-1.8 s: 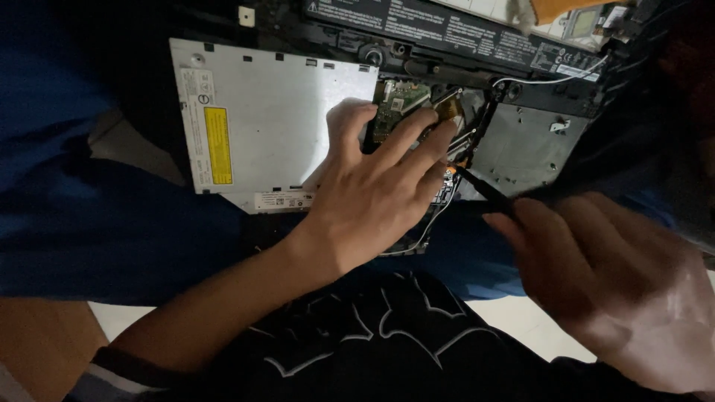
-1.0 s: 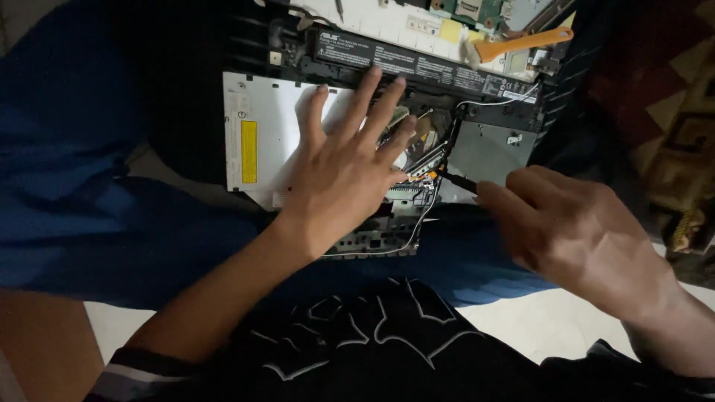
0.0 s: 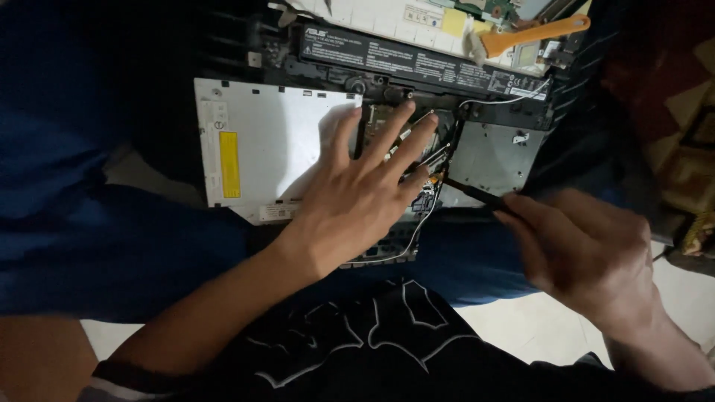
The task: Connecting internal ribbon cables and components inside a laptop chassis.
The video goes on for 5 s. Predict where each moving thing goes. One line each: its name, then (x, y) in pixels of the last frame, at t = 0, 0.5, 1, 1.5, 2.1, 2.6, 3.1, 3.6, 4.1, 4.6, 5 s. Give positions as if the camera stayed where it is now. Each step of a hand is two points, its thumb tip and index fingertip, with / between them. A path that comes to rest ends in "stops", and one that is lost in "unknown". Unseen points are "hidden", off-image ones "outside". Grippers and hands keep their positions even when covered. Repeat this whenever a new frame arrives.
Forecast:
black precision screwdriver: (494, 202) (491, 201) (484, 202) (474, 203) (467, 203) (475, 196) (489, 200) (502, 197) (515, 232) (553, 217) (545, 210)
left hand: (397, 196)/(420, 168) (391, 198)/(418, 172) (394, 198)/(421, 172) (398, 198)/(418, 174) (393, 198)/(408, 181) (393, 197)/(411, 178) (394, 197)/(418, 177) (390, 195)/(419, 178) (459, 237)/(447, 224) (377, 10)/outside outside
right hand: (512, 213)/(515, 198) (513, 215)/(515, 201) (520, 229)/(500, 205) (507, 227)/(497, 208) (493, 224)/(494, 216) (498, 216)/(495, 204) (525, 216)/(513, 204) (534, 216)/(531, 197) (522, 248)/(547, 231) (550, 224)/(578, 208) (542, 221)/(568, 204)

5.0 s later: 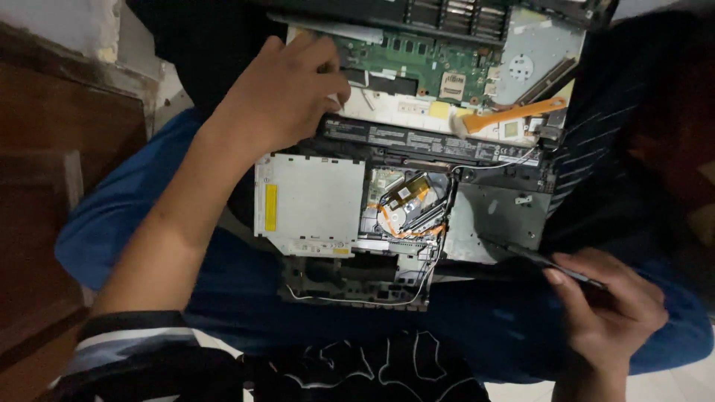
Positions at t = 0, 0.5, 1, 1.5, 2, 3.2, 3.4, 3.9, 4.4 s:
black precision screwdriver: (544, 261) (538, 257) (539, 245) (518, 235) (513, 238) (533, 240) (532, 237) (543, 243) (542, 266)
left hand: (329, 97)/(332, 102) (347, 85)/(346, 86) (462, 183)/(467, 171) (445, 206)/(447, 191) (461, 216)/(469, 196) (544, 246)/(556, 216) (562, 245)/(575, 220) (564, 244)/(573, 223) (465, 241)/(470, 207)
right hand: (543, 273)/(565, 256) (537, 268)/(557, 253) (539, 256)/(568, 239) (523, 254)/(545, 247) (533, 260)/(557, 255) (547, 260)/(554, 247) (553, 264)/(556, 247) (545, 263)/(560, 247) (545, 275)/(568, 265)

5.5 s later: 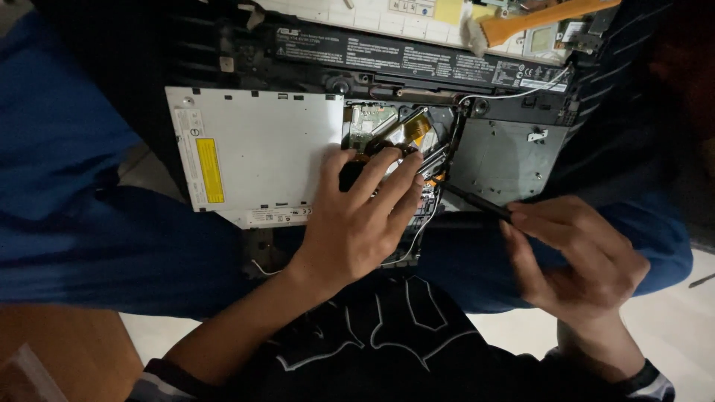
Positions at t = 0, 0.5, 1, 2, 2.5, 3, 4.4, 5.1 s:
black precision screwdriver: (496, 210) (482, 214) (472, 208) (479, 209) (472, 213) (476, 211) (502, 211) (663, 221)
left hand: (402, 198)/(414, 181) (398, 202)/(415, 182) (407, 194)/(409, 180) (417, 202)/(413, 184) (414, 207)/(416, 186) (413, 204)/(413, 187) (408, 205)/(414, 186) (417, 196)/(432, 177)
right hand: (502, 227)/(520, 225) (504, 237)/(503, 223) (484, 225)/(501, 233) (497, 223)/(506, 215) (486, 218)/(497, 224) (478, 219)/(511, 231) (533, 246)/(536, 226) outside/(714, 216)

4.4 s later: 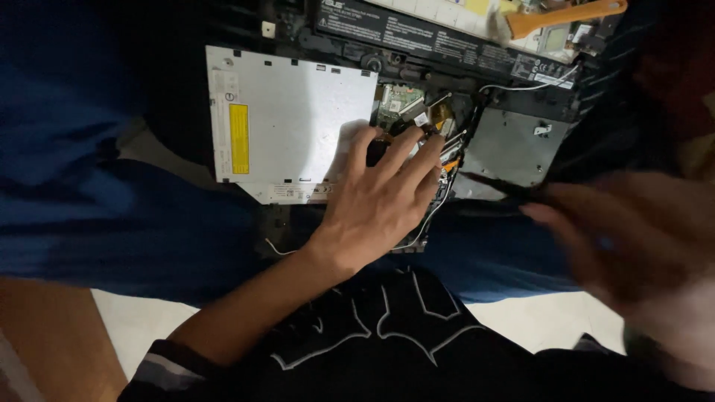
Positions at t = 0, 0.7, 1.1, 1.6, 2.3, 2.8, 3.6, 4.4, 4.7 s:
black precision screwdriver: (523, 193) (667, 208) (657, 212) (636, 211) (609, 215) (601, 206) (609, 227) (610, 235) (596, 241)
left hand: (423, 189)/(431, 170) (436, 178)/(452, 160) (438, 180)/(459, 166) (447, 183)/(471, 165) (434, 116)/(445, 80) (422, 118)/(431, 81) (532, 211)/(545, 197) (543, 201)/(547, 192) (548, 204)/(553, 194)
right hand: (552, 227)/(557, 207) outside/(713, 204) outside/(714, 215) (690, 237)/(691, 222) (624, 218)/(624, 211) (605, 205)/(609, 202) (649, 228)/(641, 223) (645, 253)/(652, 237) (633, 257)/(640, 246)

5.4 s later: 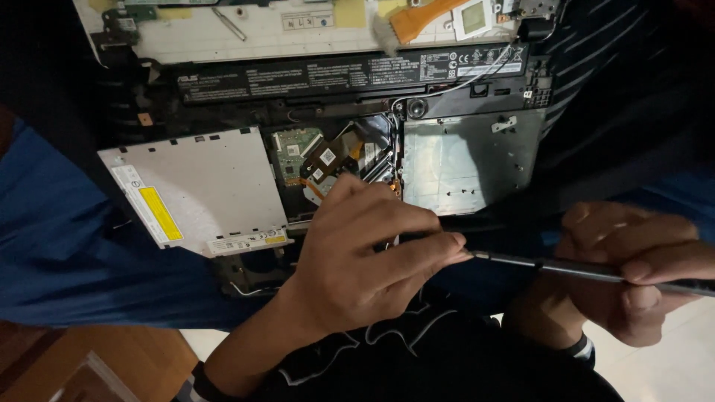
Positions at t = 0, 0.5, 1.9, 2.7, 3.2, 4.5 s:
black precision screwdriver: (590, 271) (592, 271) (554, 308) (450, 304) (497, 297) (474, 303)
left hand: (462, 247)/(458, 246) (460, 247)/(459, 244) (314, 205)/(303, 194) (338, 198)/(318, 157) (347, 212)/(340, 209) (354, 211)/(351, 208)
right hand: (642, 289)/(641, 275) (645, 287)/(643, 277) (541, 333)/(566, 315) (437, 300)/(449, 291) (505, 322)/(524, 303) (457, 298)/(472, 289)

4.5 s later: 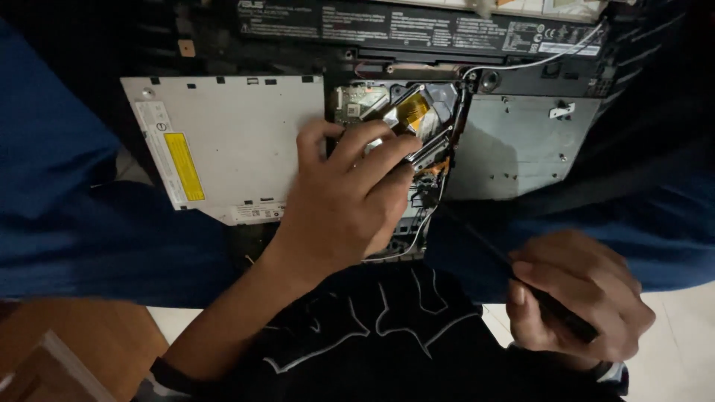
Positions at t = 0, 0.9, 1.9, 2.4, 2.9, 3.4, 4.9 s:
black precision screwdriver: (527, 279) (503, 270) (492, 277) (500, 279) (555, 257) (550, 270) (553, 281)
left hand: (408, 179)/(406, 175) (408, 184)/(406, 171) (406, 189)/(404, 175) (409, 194)/(411, 174) (420, 207)/(426, 195) (419, 209)/(417, 205) (421, 209)/(411, 211)
right hand: (508, 275)/(525, 265) (479, 264)/(499, 260) (465, 266)/(484, 261) (482, 275)/(504, 266) (576, 270)/(583, 254) (560, 290)/(578, 272) (562, 301)/(580, 275)

